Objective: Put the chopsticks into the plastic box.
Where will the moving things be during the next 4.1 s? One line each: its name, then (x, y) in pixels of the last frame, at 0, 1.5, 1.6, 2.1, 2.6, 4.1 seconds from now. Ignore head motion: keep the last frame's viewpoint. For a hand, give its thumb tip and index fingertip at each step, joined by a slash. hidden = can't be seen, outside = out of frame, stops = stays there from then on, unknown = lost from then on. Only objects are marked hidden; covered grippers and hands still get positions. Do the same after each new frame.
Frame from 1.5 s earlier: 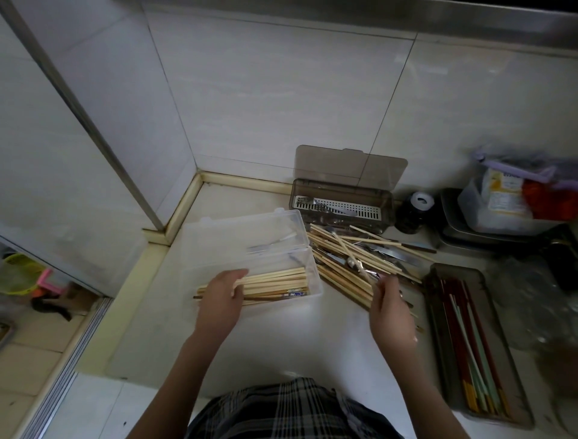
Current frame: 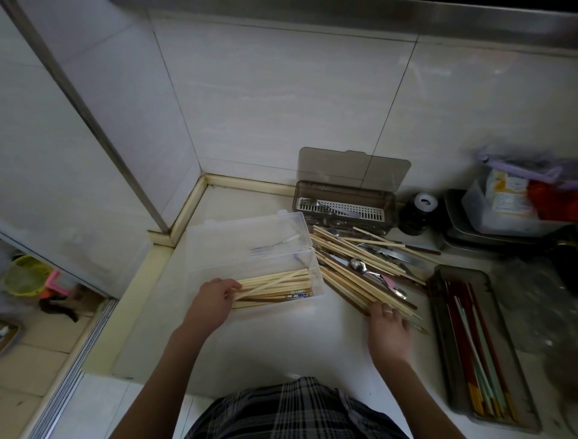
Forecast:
dark brown chopstick: (366, 290) (249, 291) (251, 293) stops
light wooden chopstick: hidden (361, 286) (362, 282) (297, 283) (261, 289) hidden
left hand: (230, 291)/(240, 287) (240, 289)/(256, 290) (240, 288)/(255, 287) (287, 285)/(295, 280) (234, 283)/(241, 282) (220, 299)/(234, 289)
right hand: (374, 318)/(373, 304) (384, 310)/(382, 309) (380, 304)/(381, 304) (317, 286)/(320, 285) (352, 295)/(358, 282) (384, 294)/(381, 293)

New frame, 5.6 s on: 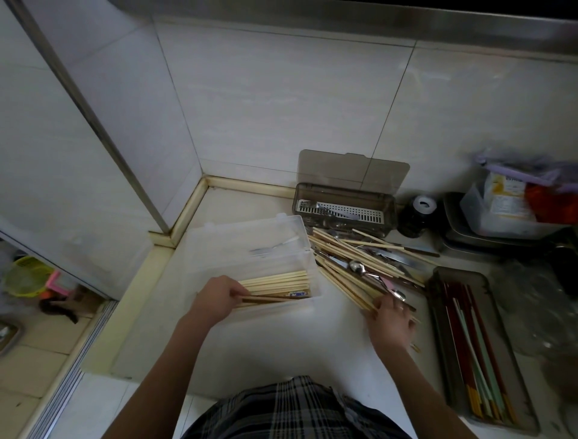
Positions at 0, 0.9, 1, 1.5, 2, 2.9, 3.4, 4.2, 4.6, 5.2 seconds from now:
light wooden chopstick: (363, 299) (283, 285) (275, 287) (259, 291) hidden hidden hidden hidden hidden hidden
light wooden chopstick: hidden hidden hidden (364, 304) (363, 281) (288, 286) (258, 297) hidden hidden hidden
tan chopstick with blue band: hidden (367, 316) (367, 316) (367, 316) (367, 316) (367, 316) (359, 318) (313, 298) (264, 287) (258, 292)
light wooden chopstick: hidden hidden hidden hidden (347, 324) (347, 324) (347, 324) (347, 324) (347, 324) (347, 288)
left hand: (237, 296)/(247, 292) (261, 295)/(276, 283) (255, 289)/(267, 282) (245, 294)/(255, 296) (242, 294)/(254, 298) (275, 288)/(285, 279) (257, 294)/(266, 289) (267, 299)/(282, 284) (240, 290)/(246, 284) (234, 296)/(246, 289)
right hand: (367, 311)/(379, 303) (337, 281)/(335, 272) (357, 285)/(361, 276) (371, 314)/(381, 310) (386, 293)/(380, 285) (332, 276)/(328, 275) (355, 315)/(360, 312) (306, 295)/(304, 290) (339, 309)/(347, 299) (363, 311)/(361, 309)

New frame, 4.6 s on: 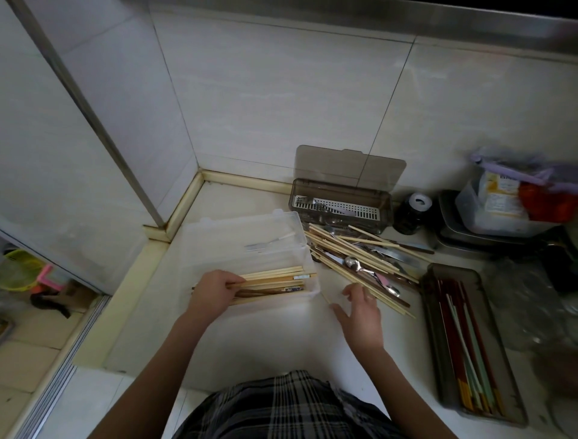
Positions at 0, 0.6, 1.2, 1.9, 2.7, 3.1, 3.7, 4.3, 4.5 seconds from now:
light wooden chopstick: (343, 320) (342, 283) (305, 274) (263, 276) (254, 278) hidden hidden hidden hidden
light wooden chopstick: hidden hidden hidden (365, 286) (363, 284) (365, 287) (306, 282) (255, 288) (255, 289)
light wooden chopstick: hidden hidden hidden hidden hidden (352, 301) (352, 301) (347, 298) (348, 289)
left hand: (236, 285)/(242, 279) (230, 291)/(242, 284) (243, 277)/(244, 262) (221, 280)/(230, 275) (211, 286)/(228, 286) (211, 286)/(227, 287) (268, 288)/(278, 280) (232, 278)/(240, 275) (231, 279)/(239, 268)
right hand: (334, 304)/(342, 294) (358, 307)/(356, 304) (332, 285)/(326, 285) (346, 292)/(351, 291) (362, 301)/(374, 288) (373, 296)/(370, 299) (301, 281)/(297, 272) (353, 306)/(363, 307) (365, 303)/(363, 306)

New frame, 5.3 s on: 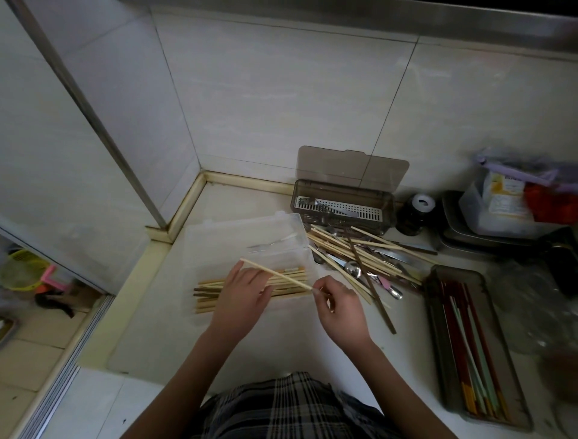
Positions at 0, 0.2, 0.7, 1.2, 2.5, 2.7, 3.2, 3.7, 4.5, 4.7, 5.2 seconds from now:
light wooden chopstick: (287, 278) (291, 275) (285, 282) (257, 291) (256, 286) hidden hidden hidden hidden hidden hidden
dark brown chopstick: (371, 285) (371, 285) (371, 285) (370, 283) (256, 278) (252, 281) (252, 290) stops
light wooden chopstick: (343, 272) (343, 272) (343, 272) (343, 272) (343, 272) (343, 272) (344, 272) (334, 261) (278, 275) (272, 279) (255, 291)
left hand: (273, 286)/(271, 277) (277, 278)/(261, 264) (268, 283)/(276, 280) (245, 288)/(251, 285) (253, 275)/(255, 273) (248, 281)/(253, 277) (244, 292)/(249, 288) (229, 292)/(250, 286) (273, 273)/(280, 267) (263, 274)/(274, 271) (228, 295)/(242, 285)
right hand: (316, 291)/(316, 295) (320, 291)/(318, 294) (342, 282)/(339, 282) (383, 312)/(390, 307) (365, 289)/(374, 284) (363, 304)/(374, 298) (376, 305)/(374, 304) (366, 290)/(359, 289) (319, 282)/(314, 281) (318, 281)/(313, 279) (343, 284)/(338, 279)

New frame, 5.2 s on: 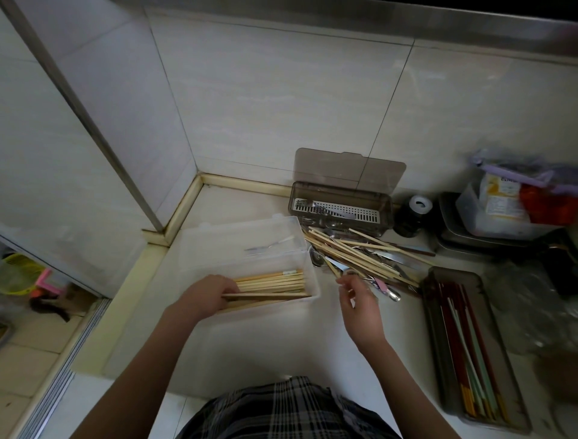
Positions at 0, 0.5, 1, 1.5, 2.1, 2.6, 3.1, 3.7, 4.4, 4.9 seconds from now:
light wooden chopstick: (344, 285) (345, 289) (360, 273) (309, 271) (256, 289) hidden hidden hidden hidden hidden
light wooden chopstick: hidden hidden hidden hidden hidden (349, 257) (321, 241) (256, 286) (254, 284) hidden
light wooden chopstick: hidden hidden hidden hidden hidden hidden hidden hidden (364, 248) (275, 282)
left hand: (226, 299)/(239, 288) (229, 288)/(239, 280) (230, 287)/(239, 285) (230, 274)/(236, 268) (258, 284)/(248, 306) (255, 286)/(247, 305) (249, 279)/(248, 269) (234, 287)/(242, 286) (230, 288)/(241, 283) (239, 283)/(246, 284)
right hand: (341, 286)/(336, 282) (361, 307)/(366, 303) (406, 285)/(400, 283) (375, 276)/(369, 280) (339, 275)/(337, 272) (372, 276)/(369, 267) (361, 261)/(353, 253) (376, 284)/(377, 273) (388, 276)/(383, 272) (306, 277)/(303, 266)

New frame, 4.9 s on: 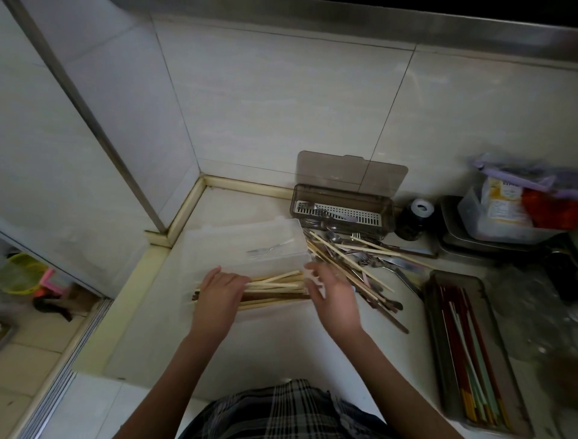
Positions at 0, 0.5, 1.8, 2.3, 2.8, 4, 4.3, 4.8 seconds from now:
light wooden chopstick: (275, 284) (258, 287) hidden hidden hidden hidden hidden hidden
light wooden chopstick: hidden (350, 277) (275, 279) (255, 290) hidden hidden hidden hidden
dark brown chopstick: (372, 302) (372, 302) (372, 302) (363, 295) (356, 289) (261, 290) (260, 293) (257, 277)
dark brown chopstick: hidden hidden hidden hidden hidden (353, 271) (355, 273) (342, 251)
left hand: (241, 285)/(247, 286) (241, 300)/(243, 292) (238, 293)/(243, 271) (248, 303)/(246, 301) (239, 294)/(243, 290) (252, 295)/(255, 291) (243, 302)/(248, 291) (241, 285)/(252, 276)
right hand: (307, 280)/(304, 268) (379, 304)/(376, 291) (313, 281)/(309, 281) (356, 283)/(359, 278) (368, 307)/(372, 291) (363, 300)/(370, 289) (383, 303)/(381, 297) (369, 279)/(369, 278)

